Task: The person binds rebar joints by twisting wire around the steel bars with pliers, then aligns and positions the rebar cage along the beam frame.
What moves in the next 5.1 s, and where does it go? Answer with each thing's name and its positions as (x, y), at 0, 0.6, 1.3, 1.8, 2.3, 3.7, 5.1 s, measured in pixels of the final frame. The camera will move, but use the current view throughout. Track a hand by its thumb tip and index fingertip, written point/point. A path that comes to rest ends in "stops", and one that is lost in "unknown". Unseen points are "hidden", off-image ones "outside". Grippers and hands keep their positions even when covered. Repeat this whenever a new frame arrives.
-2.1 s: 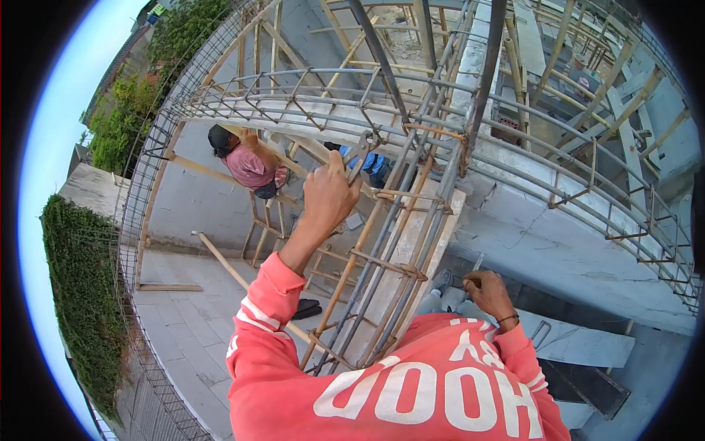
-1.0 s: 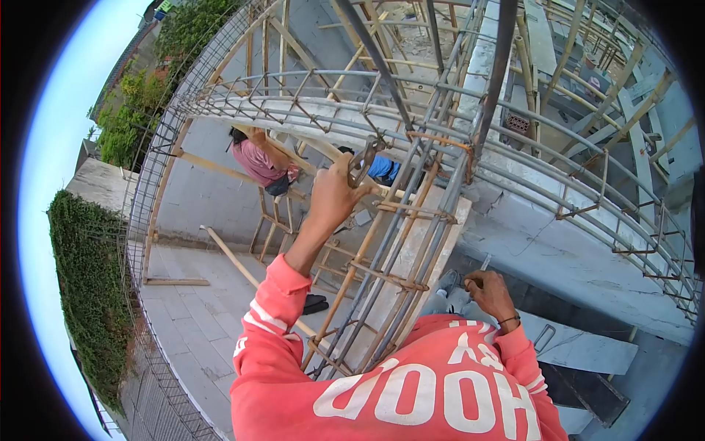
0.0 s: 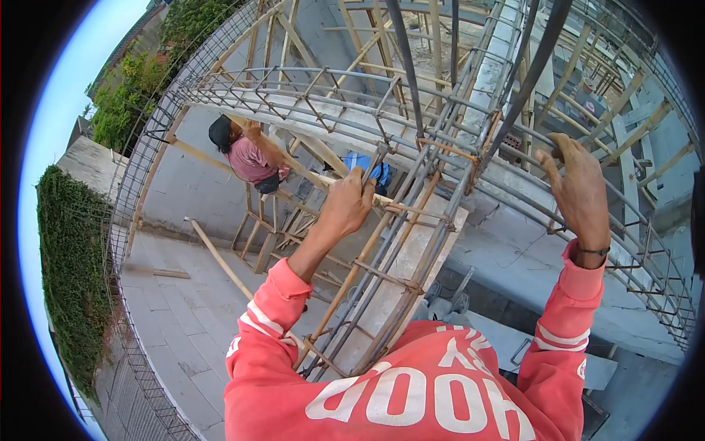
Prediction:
long steel tying pliers: (367, 180) (359, 190) (359, 197) (359, 187) (355, 186) (365, 190) (353, 194)
left hand: (373, 180)/(359, 182) (369, 194)/(369, 178) (355, 192)/(371, 182) (359, 192)/(373, 179) (352, 194)/(366, 166) (365, 196)/(370, 181) (347, 199)/(354, 170)

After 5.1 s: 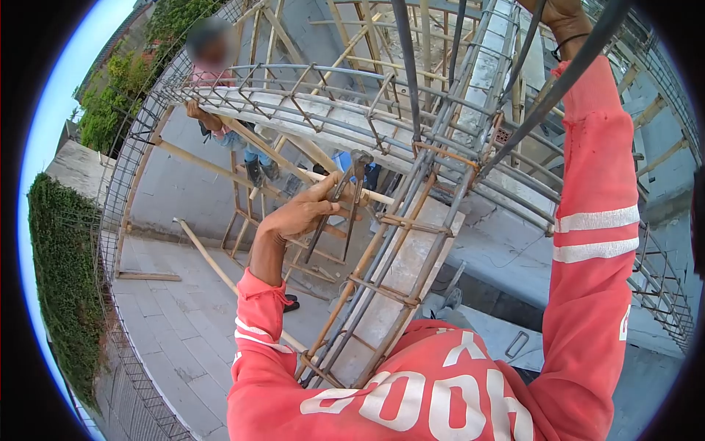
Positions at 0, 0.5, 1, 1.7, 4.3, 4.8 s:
long steel tying pliers: (344, 198) (345, 196) (336, 193) (299, 199) hidden (349, 194)
left hand: (338, 205)/(345, 173) (340, 199)/(351, 168) (342, 187)/(352, 171) (284, 233)/(291, 170) unknown

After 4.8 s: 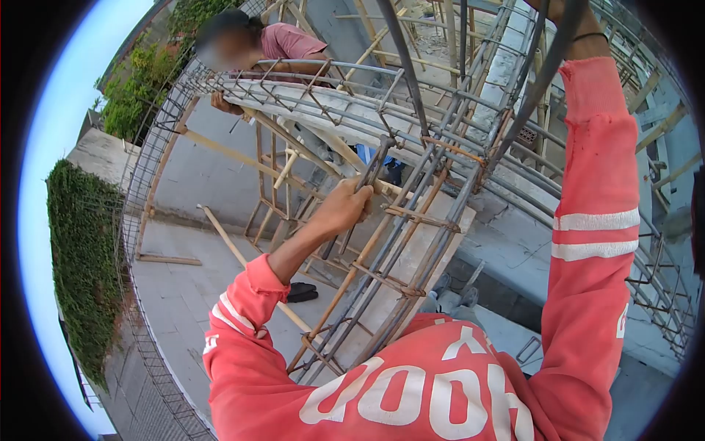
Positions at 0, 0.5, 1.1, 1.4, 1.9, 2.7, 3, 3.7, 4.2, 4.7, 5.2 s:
long steel tying pliers: (362, 185) (363, 184) (363, 182) (355, 185) (364, 187) (358, 182) (357, 182) (373, 181) (363, 185) (367, 187) (351, 171)

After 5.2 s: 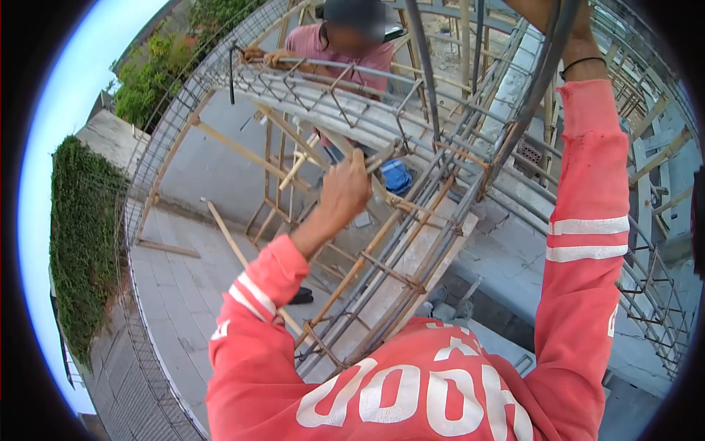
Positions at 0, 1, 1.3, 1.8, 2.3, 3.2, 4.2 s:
long steel tying pliers: (363, 171) (337, 162) (318, 183) (223, 311) (320, 426) (326, 400) (428, 419)
left hand: (364, 170)/(359, 161) (339, 154)/(343, 138) (322, 181)/(323, 165) (265, 271)/(259, 288) (333, 416)/(313, 400) (340, 398)/(327, 392) (290, 427)/(269, 426)
right hand: outside outside outside outside outside outside (422, 425)/(411, 420)

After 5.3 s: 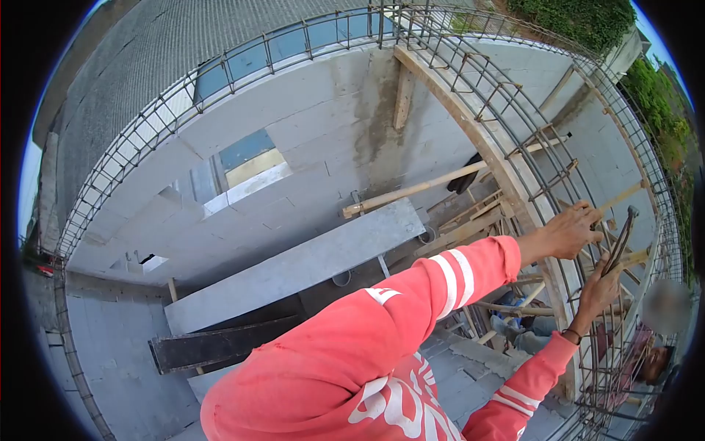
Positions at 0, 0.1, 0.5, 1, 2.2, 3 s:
long steel tying pliers: (615, 254) (606, 251) (606, 250) (610, 259) (467, 427) hidden
left hand: (579, 245)/(594, 241) (581, 244)/(594, 240) (582, 245)/(595, 239) (584, 255)/(601, 239) (583, 246)/(597, 233) (593, 393)/(598, 391)
right hand: (605, 252)/(616, 260) (597, 253)/(609, 261) (597, 253)/(606, 261) (600, 272)/(615, 272) (464, 426)/(467, 420) unknown

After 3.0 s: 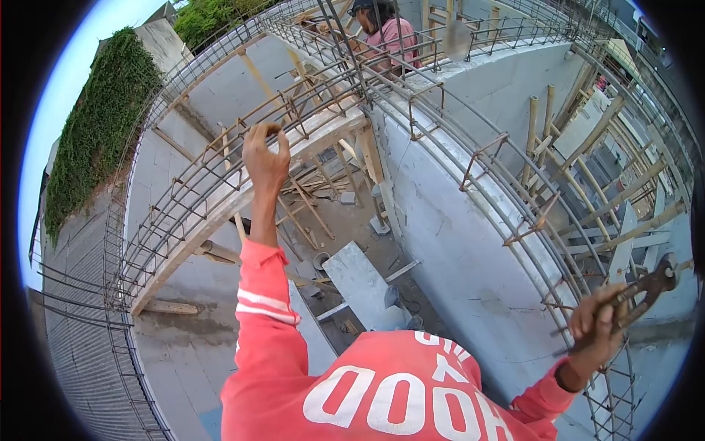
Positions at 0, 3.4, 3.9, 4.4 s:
long steel tying pliers: (625, 303) hidden hidden (563, 231)

